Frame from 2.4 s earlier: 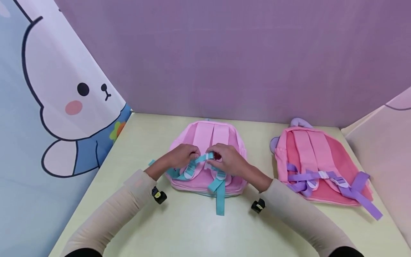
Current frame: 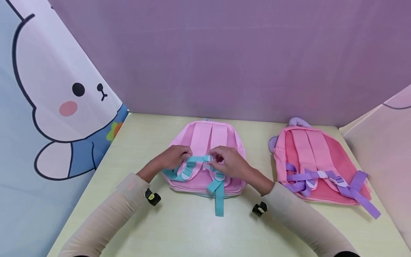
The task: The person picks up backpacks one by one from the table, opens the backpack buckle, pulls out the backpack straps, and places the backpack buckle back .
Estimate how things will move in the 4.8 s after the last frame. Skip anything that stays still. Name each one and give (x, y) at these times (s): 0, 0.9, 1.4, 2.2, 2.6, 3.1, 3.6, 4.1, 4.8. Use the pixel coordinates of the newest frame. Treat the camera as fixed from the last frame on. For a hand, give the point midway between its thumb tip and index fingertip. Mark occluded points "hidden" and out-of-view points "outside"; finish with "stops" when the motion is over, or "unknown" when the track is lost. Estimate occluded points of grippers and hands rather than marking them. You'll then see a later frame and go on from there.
left hand: (188, 158) (196, 162) (199, 157) (202, 158) (205, 162) (208, 167) (206, 168) (209, 163) (217, 149)
right hand: (208, 160) (207, 158) (211, 165) (203, 175) (201, 176) (199, 183) (200, 176) (203, 179) (235, 168)

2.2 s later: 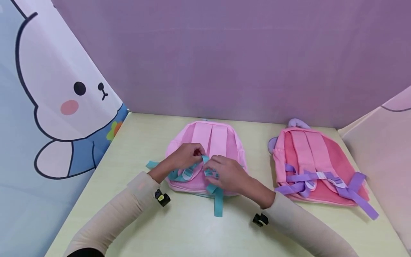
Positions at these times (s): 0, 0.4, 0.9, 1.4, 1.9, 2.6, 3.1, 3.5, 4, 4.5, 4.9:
light pink backpack with teal straps: (206, 158) (207, 158) (207, 158) (207, 158) (207, 159) (208, 158) (207, 159) (207, 159) (203, 159) (193, 158) (183, 157)
left hand: (202, 158) (205, 162) (208, 167) (207, 168) (209, 163) (218, 150) (185, 143) (178, 147) (173, 149) (163, 150) (153, 149)
right hand: (204, 175) (201, 176) (199, 183) (200, 176) (203, 179) (235, 168) (241, 161) (241, 162) (235, 161) (223, 161) (212, 165)

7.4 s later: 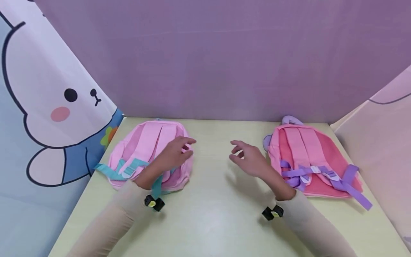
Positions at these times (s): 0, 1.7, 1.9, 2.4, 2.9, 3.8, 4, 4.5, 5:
coral pink backpack with purple straps: (310, 161) (310, 161) (309, 161) (309, 161) (306, 161) (290, 161) (286, 162) (276, 161) (263, 162)

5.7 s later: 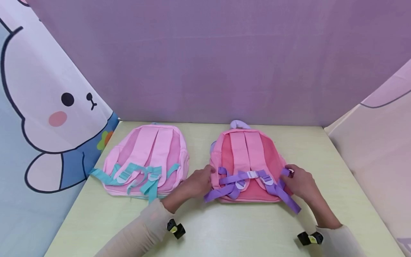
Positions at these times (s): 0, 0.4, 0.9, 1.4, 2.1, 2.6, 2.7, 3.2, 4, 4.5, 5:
left hand: (212, 177) (218, 167) (253, 176) (248, 177) (253, 169) (256, 169) (256, 170) (255, 170) (255, 170) (254, 169) (248, 168)
right hand: (283, 173) (290, 163) (262, 169) (253, 175) (259, 172) stops

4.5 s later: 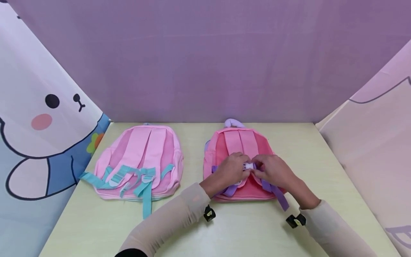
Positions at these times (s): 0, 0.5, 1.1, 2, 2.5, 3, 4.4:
left hand: (249, 167) (243, 167) (239, 166) (238, 165) (238, 164) (242, 166) (239, 165)
right hand: (251, 168) (252, 168) (253, 168) (251, 173) (251, 167) (243, 167) (244, 169)

